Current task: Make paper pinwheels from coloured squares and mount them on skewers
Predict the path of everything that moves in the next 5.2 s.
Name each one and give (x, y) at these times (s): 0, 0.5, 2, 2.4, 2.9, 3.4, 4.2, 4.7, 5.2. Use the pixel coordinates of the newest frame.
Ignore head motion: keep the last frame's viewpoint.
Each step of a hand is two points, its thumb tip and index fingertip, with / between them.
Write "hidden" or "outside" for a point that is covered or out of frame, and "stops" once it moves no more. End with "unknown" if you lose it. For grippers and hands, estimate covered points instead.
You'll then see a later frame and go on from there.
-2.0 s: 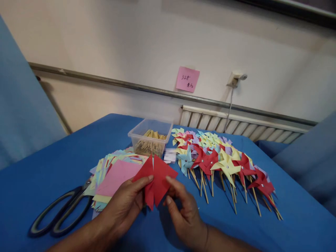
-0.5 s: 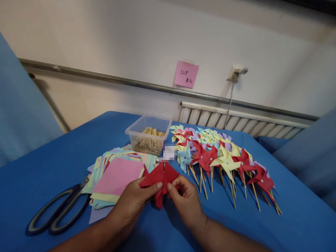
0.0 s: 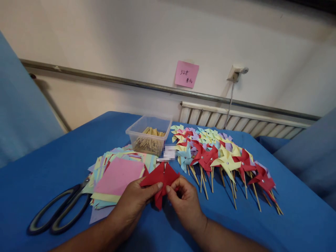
red paper pinwheel: (162, 182) (162, 182) (165, 197) (171, 184) (168, 186) (153, 176) (163, 185) stops
left hand: (165, 184)/(164, 184) (165, 183)/(164, 183) (166, 196)/(165, 182) (171, 189)/(174, 186) (171, 187)/(171, 182) (153, 173)/(156, 173) (164, 186)/(166, 184) stops

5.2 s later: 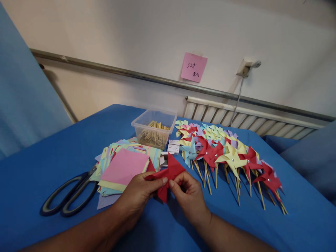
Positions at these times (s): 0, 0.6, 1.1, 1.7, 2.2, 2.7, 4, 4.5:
red paper pinwheel: (167, 176) (166, 175) (170, 192) (170, 185) (168, 185) (160, 176) (166, 178) (166, 179)
left hand: (170, 178)/(170, 176) (168, 176)/(169, 173) (170, 195)/(168, 190) (171, 183)/(172, 174) (173, 182)/(176, 176) (161, 171)/(164, 171) (170, 177)/(172, 175) (171, 178)/(172, 175)
right hand: (171, 182)/(174, 189) (174, 180)/(174, 182) (168, 190)/(171, 177) (174, 179)/(177, 172) (172, 179)/(175, 173) (167, 199)/(164, 184) (171, 183)/(176, 190) (170, 183)/(175, 191)

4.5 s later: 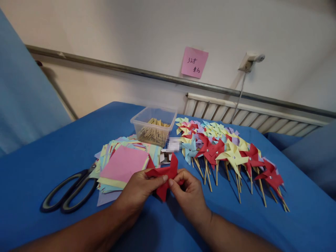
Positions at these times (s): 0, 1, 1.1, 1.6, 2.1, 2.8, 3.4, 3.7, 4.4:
red paper pinwheel: (165, 176) (168, 185) (168, 186) (165, 176) (147, 159) (147, 162) (151, 160) stops
small open thumbtack box: (166, 157) (166, 157) (166, 157) (166, 157) (163, 156) (167, 164) stops
left hand: (170, 176)/(172, 172) (169, 189)/(168, 191) (170, 190)/(168, 190) (166, 176)/(161, 178) (149, 156)/(148, 158) (151, 159)/(155, 161) stops
right hand: (170, 181)/(175, 188) (166, 187)/(166, 185) (166, 187)/(166, 185) (176, 174)/(171, 179) (168, 160)/(162, 159) (172, 163)/(170, 162) (174, 164)/(173, 158) unknown

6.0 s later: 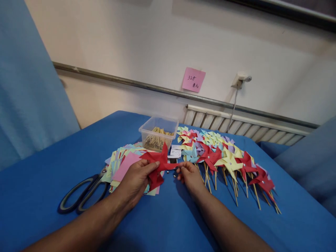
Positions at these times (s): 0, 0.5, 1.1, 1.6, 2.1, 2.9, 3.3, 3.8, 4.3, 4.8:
red paper pinwheel: (160, 163) (164, 166) (165, 167) stops
left hand: (162, 163)/(160, 165) (166, 165)/(164, 169) (167, 167)/(163, 172) (167, 167)/(162, 173) (166, 167)/(163, 174) (166, 168)/(163, 174) (166, 168)/(160, 176) (167, 168)/(163, 175) stops
right hand: (180, 165)/(177, 167) (184, 179)/(178, 177) (178, 184)/(176, 186) (175, 187)/(173, 191) unknown

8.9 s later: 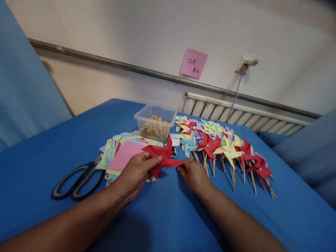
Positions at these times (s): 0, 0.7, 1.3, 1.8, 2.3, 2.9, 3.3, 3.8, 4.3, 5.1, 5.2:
silver thumbtack: hidden (174, 175) (175, 173) (176, 172) (173, 176) hidden hidden hidden hidden (170, 168) (170, 168)
left hand: (164, 157)/(160, 163) (164, 157)/(160, 163) (164, 157)/(160, 163) (163, 158)/(158, 164) (164, 157)/(158, 164) (164, 157)/(159, 163) (164, 157)/(157, 164) (164, 159)/(160, 164) (165, 159)/(161, 163) (168, 166)/(165, 170) (168, 167)/(165, 170)
right hand: (179, 168)/(177, 169) (180, 169)/(179, 171) (176, 171)/(176, 174) (176, 170)/(176, 172) (178, 175)/(176, 177) (180, 172)/(180, 175) (183, 173)/(179, 175) (182, 171)/(180, 172) (184, 165)/(183, 167) (175, 169)/(172, 172) (175, 169)/(173, 173)

